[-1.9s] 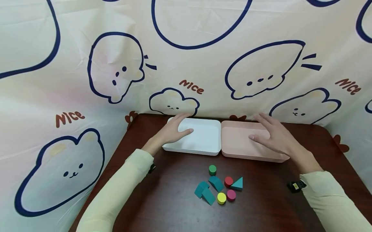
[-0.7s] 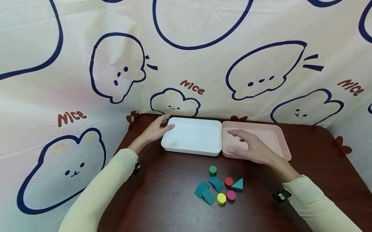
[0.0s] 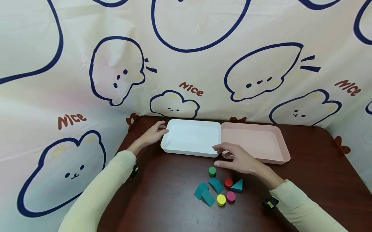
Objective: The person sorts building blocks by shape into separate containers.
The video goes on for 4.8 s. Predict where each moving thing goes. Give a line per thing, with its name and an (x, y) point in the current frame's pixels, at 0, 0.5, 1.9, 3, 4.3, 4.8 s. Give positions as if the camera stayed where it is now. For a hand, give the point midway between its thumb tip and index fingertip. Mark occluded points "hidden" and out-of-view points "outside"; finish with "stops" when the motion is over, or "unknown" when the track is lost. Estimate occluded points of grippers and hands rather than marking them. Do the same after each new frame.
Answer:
green cylinder block: (212, 171) (212, 171) (212, 171) (212, 171) (202, 154) (202, 149)
left hand: (163, 125) (162, 131) stops
right hand: (210, 156) (206, 165) (207, 171) (207, 172) (198, 155) (197, 150)

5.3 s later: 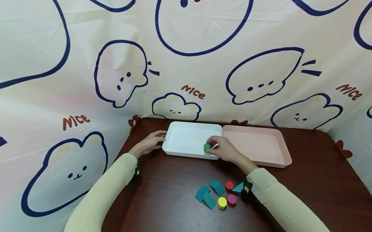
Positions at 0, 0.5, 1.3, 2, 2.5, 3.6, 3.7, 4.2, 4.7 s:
right hand: (202, 149) (203, 149) (204, 148) (208, 154) (212, 160) (221, 180) stops

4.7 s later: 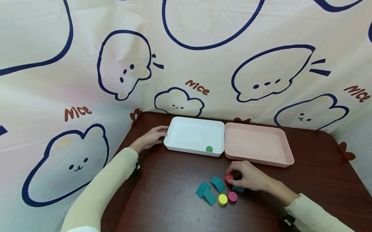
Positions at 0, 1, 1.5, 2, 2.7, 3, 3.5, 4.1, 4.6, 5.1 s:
red cylinder block: (229, 179) (229, 176) (224, 168) (223, 156) (221, 150) (218, 148) (218, 142) (217, 141) (215, 145) (215, 145)
right hand: (223, 179) (223, 176) (218, 168) (217, 156) (215, 149) (213, 147) (211, 142) stops

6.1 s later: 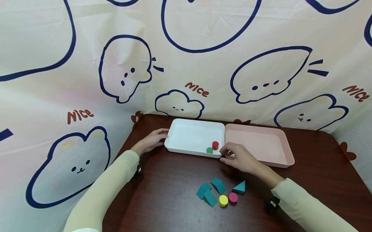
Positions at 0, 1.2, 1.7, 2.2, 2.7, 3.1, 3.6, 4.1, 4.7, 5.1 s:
yellow cylinder block: (223, 200) (223, 200) (223, 200) (223, 201) (223, 199) (223, 196) (222, 196) (221, 191) (216, 176) (213, 167)
right hand: (216, 157) (215, 178) (216, 192) (218, 199) (218, 200) (218, 198) (217, 198) (216, 192) (211, 177) (208, 168)

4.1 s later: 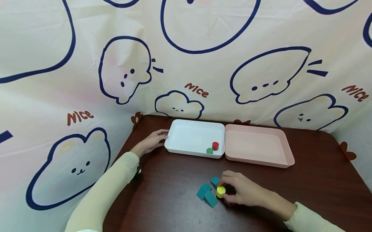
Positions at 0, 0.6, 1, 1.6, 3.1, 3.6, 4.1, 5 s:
yellow cylinder block: (221, 191) (216, 176) (213, 167) (210, 152) (209, 141) (209, 145) stops
right hand: (216, 193) (211, 177) (208, 168) (206, 153) (204, 141) (204, 140) (205, 143) (214, 166)

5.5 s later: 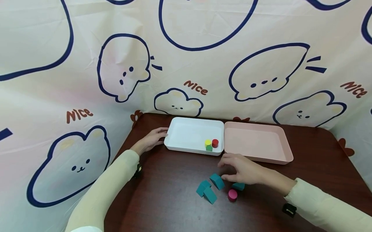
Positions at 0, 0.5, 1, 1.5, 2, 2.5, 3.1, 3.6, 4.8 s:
magenta cylinder block: (232, 195) (232, 195) (233, 194) (231, 193) (227, 189) (227, 178) (223, 162) (218, 151) (204, 136)
right hand: (216, 173) (221, 184) (225, 197) (224, 196) (221, 191) (220, 180) (217, 164) (212, 152) (197, 137)

